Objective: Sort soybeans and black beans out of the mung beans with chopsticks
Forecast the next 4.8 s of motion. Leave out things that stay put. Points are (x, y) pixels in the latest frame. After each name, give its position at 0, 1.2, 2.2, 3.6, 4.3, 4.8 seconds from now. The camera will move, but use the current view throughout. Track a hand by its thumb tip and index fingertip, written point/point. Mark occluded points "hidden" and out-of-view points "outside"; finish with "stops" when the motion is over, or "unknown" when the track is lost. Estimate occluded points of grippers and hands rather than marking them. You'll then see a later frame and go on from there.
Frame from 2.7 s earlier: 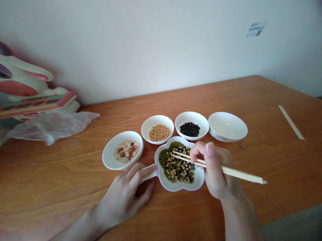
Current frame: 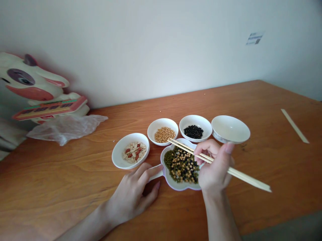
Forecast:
pair of wooden chopsticks: (217, 164) (237, 172) (222, 164) (220, 165) (234, 173) (226, 168)
left hand: (155, 183)/(163, 168) (152, 178)/(163, 166) (155, 186)/(164, 178) (156, 187)/(162, 186) stops
right hand: (228, 144)/(195, 159) (229, 149)/(208, 164) (211, 144)/(199, 164) (207, 146)/(199, 166) (222, 152)/(206, 170) (215, 148)/(202, 168)

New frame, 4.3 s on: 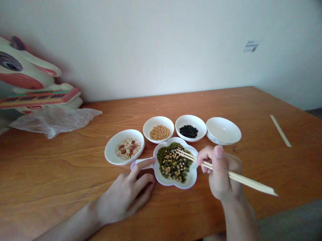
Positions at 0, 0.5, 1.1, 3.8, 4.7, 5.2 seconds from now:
pair of wooden chopsticks: (224, 171) (217, 166) (226, 172) hidden (215, 149) (206, 155)
left hand: (148, 184)/(154, 184) (149, 184)/(154, 184) (147, 185)/(155, 185) (169, 192)/(154, 160) (171, 184)/(156, 156) (172, 185)/(157, 156)
right hand: (214, 151)/(198, 168) (208, 147)/(195, 166) (227, 153)/(198, 167) unknown

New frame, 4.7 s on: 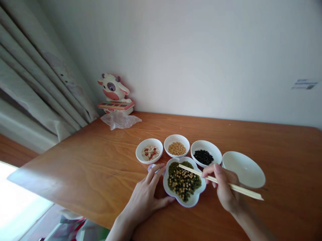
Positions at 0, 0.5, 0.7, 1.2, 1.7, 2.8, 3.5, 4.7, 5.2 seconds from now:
pair of wooden chopsticks: (219, 181) (211, 184) (209, 185) (208, 191) (207, 193) stops
right hand: (215, 168)/(204, 180) (204, 174)/(197, 182) (202, 175)/(197, 184) (201, 179)/(197, 187) (199, 183)/(193, 188) (198, 182)/(194, 189) (200, 185)/(194, 191) (196, 184)/(192, 189) (198, 183)/(194, 190)

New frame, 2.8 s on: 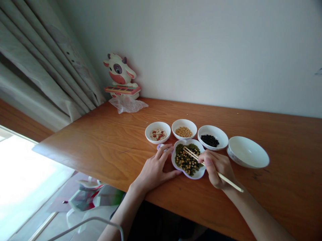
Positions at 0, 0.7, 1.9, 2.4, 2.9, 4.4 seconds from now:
pair of wooden chopsticks: (213, 169) (213, 171) (211, 170) (212, 170) (218, 173) (214, 166)
right hand: (204, 160)/(200, 165) (207, 161)/(201, 167) (203, 161)/(198, 165) (205, 160)/(200, 166) (215, 167)/(202, 168) (210, 156)/(202, 163)

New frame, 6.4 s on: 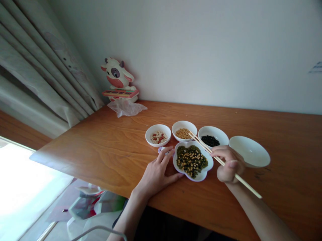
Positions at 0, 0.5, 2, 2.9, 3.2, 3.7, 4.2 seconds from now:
pair of wooden chopsticks: (224, 165) (217, 160) (219, 176) (222, 166) (224, 166) (216, 165) (214, 161)
right hand: (230, 162)/(210, 157) (214, 152)/(207, 154) (217, 169)/(210, 170) (220, 160)/(212, 162) (221, 159)/(214, 161) (215, 162)/(209, 163) (216, 162)/(211, 161)

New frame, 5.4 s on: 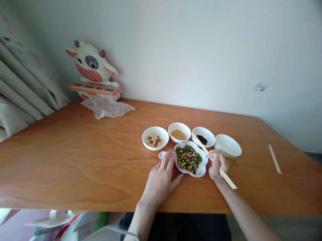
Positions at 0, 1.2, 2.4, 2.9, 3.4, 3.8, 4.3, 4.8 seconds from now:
pair of wooden chopsticks: (213, 161) (205, 166) (216, 149) (216, 155) (214, 156) stops
right hand: (215, 155)/(208, 158) (202, 164)/(200, 168) (212, 140)/(206, 153) (211, 145)/(205, 157) (212, 146)/(202, 159) stops

